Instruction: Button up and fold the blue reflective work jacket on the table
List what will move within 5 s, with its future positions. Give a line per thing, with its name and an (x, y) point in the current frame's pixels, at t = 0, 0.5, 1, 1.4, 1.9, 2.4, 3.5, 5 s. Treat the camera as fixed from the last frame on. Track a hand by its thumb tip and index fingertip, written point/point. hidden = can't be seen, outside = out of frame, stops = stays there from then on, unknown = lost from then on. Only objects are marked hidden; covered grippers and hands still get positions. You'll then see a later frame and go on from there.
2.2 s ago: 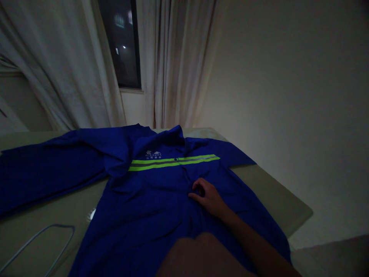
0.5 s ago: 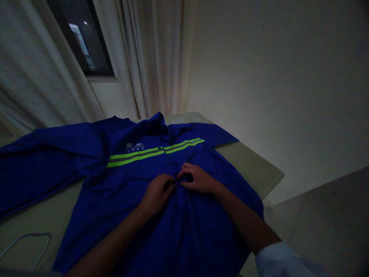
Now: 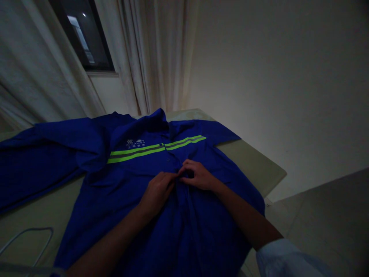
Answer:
left hand: (171, 182)/(178, 176) (172, 182)/(176, 177) (170, 179)/(173, 180) (169, 180)/(174, 180) (172, 181)/(173, 183) (173, 179)/(172, 185) (175, 179)/(175, 181) (177, 182)/(173, 186)
right hand: (180, 180)/(178, 176) (179, 183)/(177, 177) (179, 183)/(178, 177) (180, 181)/(178, 177) (179, 179)/(178, 175) (180, 180)/(177, 177) (179, 179)/(180, 179) (181, 173)/(185, 169)

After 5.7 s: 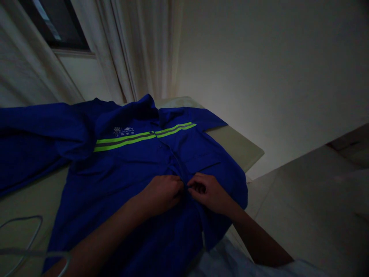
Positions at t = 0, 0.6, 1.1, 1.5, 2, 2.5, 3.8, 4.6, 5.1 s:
left hand: (177, 194)/(178, 195) (176, 196)/(180, 197) (179, 194)/(179, 195) (181, 193)/(180, 195) (182, 193)/(183, 194) (178, 194)/(181, 190) (184, 195)/(182, 196) (185, 198)/(181, 200) (186, 198)/(182, 198)
right hand: (190, 191)/(187, 190) (193, 197)/(186, 194) (192, 195)/(186, 195) (192, 194)/(186, 193) (191, 193)/(188, 193) (189, 197)/(186, 195) (185, 188)/(185, 189) (190, 196)/(184, 192) (191, 196)/(186, 195)

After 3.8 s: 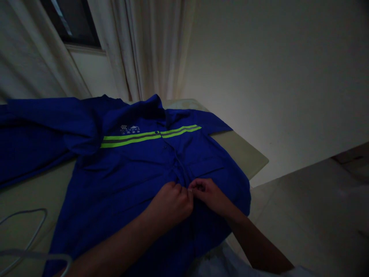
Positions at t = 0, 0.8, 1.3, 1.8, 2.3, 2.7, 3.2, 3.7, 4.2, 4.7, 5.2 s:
blue reflective work jacket: (161, 174) (164, 174) (166, 174) (166, 174) (167, 174) (167, 173) (167, 173) (166, 170) (167, 168) (166, 167) (162, 162)
left hand: (187, 198)/(185, 199) (188, 201)/(183, 203) (189, 201)/(185, 201) (189, 204)/(184, 206) (188, 202)/(183, 203) (185, 199)/(186, 199) (190, 199)/(189, 192) (182, 182)/(183, 171) (179, 176)/(180, 163) (177, 176)/(180, 171) (177, 176)/(180, 174)
right hand: (189, 191)/(188, 193) (193, 199)/(188, 195) (193, 199)/(189, 198) (194, 199)/(189, 196) (194, 198)/(190, 194) (196, 198)/(190, 193) (193, 197)/(186, 183) (175, 149)/(174, 143) (176, 140)/(176, 133) (169, 139)/(166, 134) (165, 121)/(162, 103)

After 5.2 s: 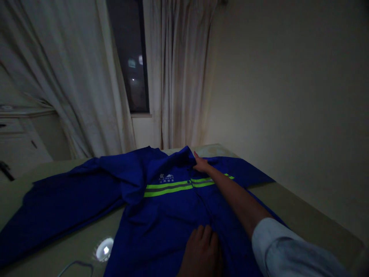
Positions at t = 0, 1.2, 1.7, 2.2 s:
blue reflective work jacket: (193, 219) (201, 226) (199, 226) (200, 223)
right hand: (194, 168)/(191, 152) (200, 190)/(195, 183) (244, 166)/(250, 166) unknown

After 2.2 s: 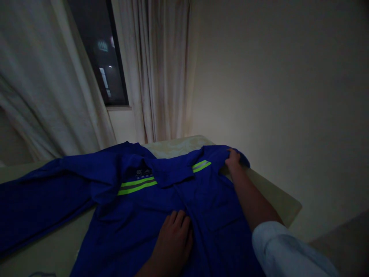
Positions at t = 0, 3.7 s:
blue reflective work jacket: (177, 210) (169, 212)

